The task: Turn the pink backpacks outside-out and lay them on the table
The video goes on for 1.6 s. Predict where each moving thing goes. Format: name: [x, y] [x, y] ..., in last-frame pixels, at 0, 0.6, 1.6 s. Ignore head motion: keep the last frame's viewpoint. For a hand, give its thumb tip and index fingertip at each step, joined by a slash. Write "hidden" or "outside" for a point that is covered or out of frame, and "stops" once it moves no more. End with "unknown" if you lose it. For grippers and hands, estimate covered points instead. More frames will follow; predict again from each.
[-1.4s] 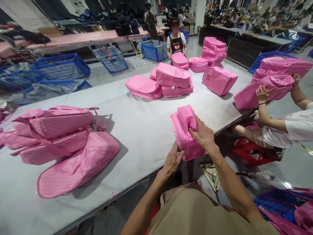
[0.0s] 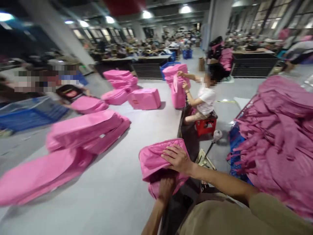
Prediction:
pink backpack: [164, 166] [212, 154] [220, 131]
left hand: [176, 178]/[176, 176] [214, 160]/[220, 154] [216, 119]/[213, 124]
right hand: [163, 166]/[160, 156] [231, 147]/[228, 145] [220, 116]/[227, 123]

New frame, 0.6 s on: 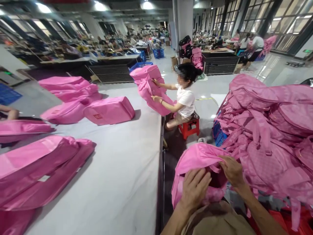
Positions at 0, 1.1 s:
pink backpack: [201, 173] [204, 139]
left hand: [204, 179]/[209, 171] [198, 127]/[196, 132]
right hand: [219, 160]/[216, 157] [201, 122]/[209, 127]

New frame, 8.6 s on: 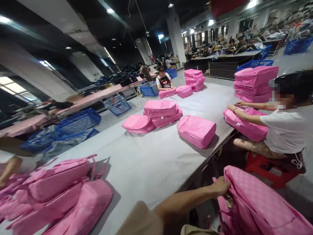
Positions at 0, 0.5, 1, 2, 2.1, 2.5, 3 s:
pink backpack: hidden hidden [264, 216] outside hidden hidden hidden

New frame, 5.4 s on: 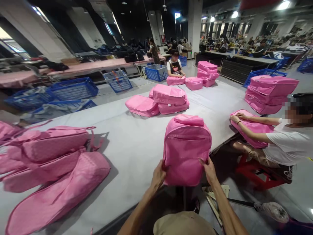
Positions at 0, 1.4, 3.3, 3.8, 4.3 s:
pink backpack: [187, 150] [160, 163] [140, 174] [157, 181] [216, 208]
left hand: [169, 166]/[167, 159] [162, 169]/[154, 162] unknown
right hand: [201, 160]/[201, 154] [179, 150]/[185, 144] [166, 145]/[168, 139] [184, 174]/[178, 163] outside/[241, 220]

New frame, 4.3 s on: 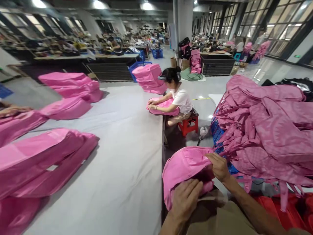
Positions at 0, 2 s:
pink backpack: [188, 173] [202, 138]
left hand: [194, 188]/[201, 181] [199, 119]/[194, 126]
right hand: [206, 165]/[202, 156] [214, 124]/[212, 133]

